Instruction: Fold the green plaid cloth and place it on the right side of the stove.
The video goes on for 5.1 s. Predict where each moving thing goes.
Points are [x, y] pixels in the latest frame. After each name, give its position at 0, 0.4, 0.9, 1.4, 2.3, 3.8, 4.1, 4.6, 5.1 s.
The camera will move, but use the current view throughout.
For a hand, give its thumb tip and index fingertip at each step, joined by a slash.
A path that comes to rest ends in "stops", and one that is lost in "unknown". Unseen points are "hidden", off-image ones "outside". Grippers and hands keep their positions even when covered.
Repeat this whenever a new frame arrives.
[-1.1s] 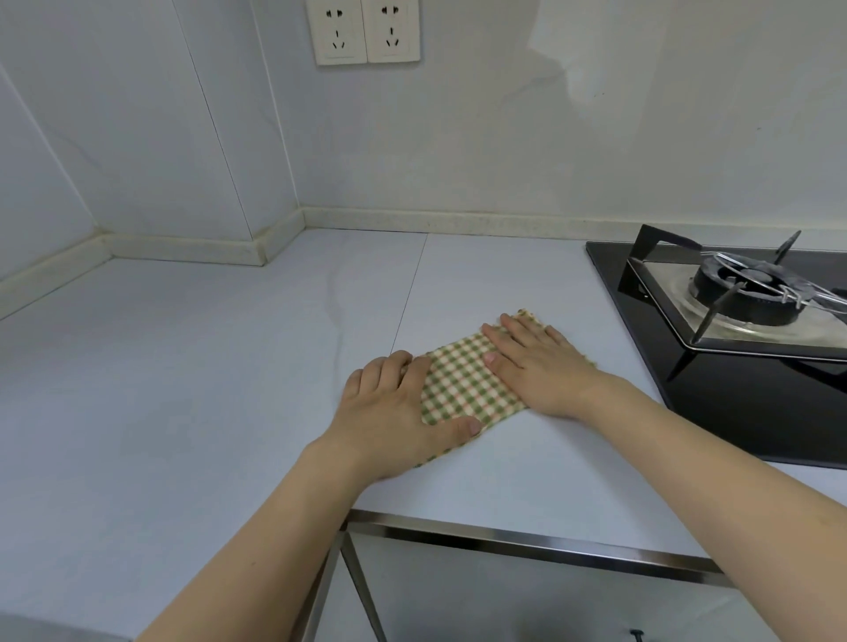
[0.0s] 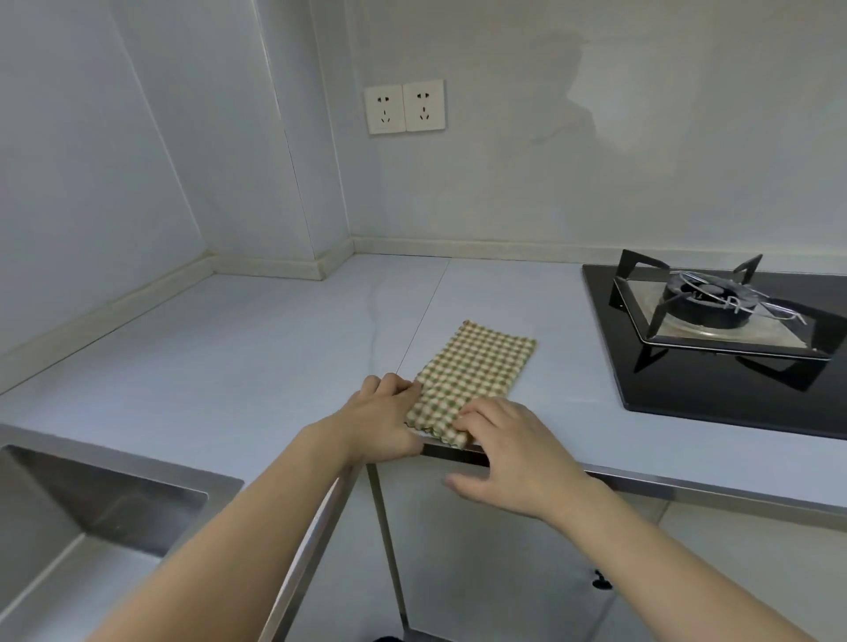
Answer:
green plaid cloth: [470, 380] [473, 394] [488, 376] [492, 377] [512, 349] [653, 165] [806, 146] outside outside
left hand: [417, 440]/[423, 379] [429, 398]/[423, 400] [460, 342]/[448, 358] [485, 360]/[453, 356] [475, 320]/[463, 327] [601, 127]/[608, 144] [740, 108]/[751, 127] outside outside
right hand: [453, 474]/[459, 436] [492, 396]/[492, 408] [526, 352]/[529, 365] [535, 362]/[544, 363] [545, 316]/[535, 297] [702, 125]/[692, 157] outside/[833, 138] outside outside

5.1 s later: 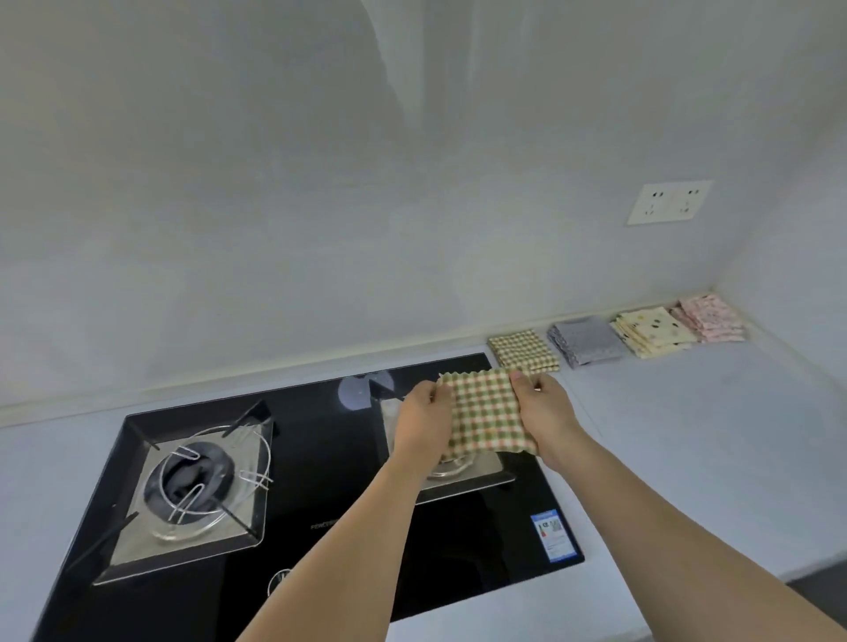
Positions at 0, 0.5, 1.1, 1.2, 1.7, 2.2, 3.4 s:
green plaid cloth: [483, 412] [549, 385] [527, 343] [526, 347] [530, 344] [523, 353] [564, 338]
stack of folded green plaid cloths: [523, 352] [523, 352] [523, 352] [523, 352] [523, 352] [521, 361] [561, 346]
left hand: [441, 382]/[450, 398] [509, 358]/[515, 371] [496, 324]/[499, 338] [495, 331]/[496, 343] [537, 328]/[509, 329] [544, 331]/[510, 342] [605, 319]/[553, 322]
right hand: [518, 367]/[512, 383] [584, 379]/[563, 384] [552, 334]/[537, 330] [547, 337]/[536, 335] [631, 303]/[630, 295] [680, 307]/[700, 303] [649, 318]/[662, 307]

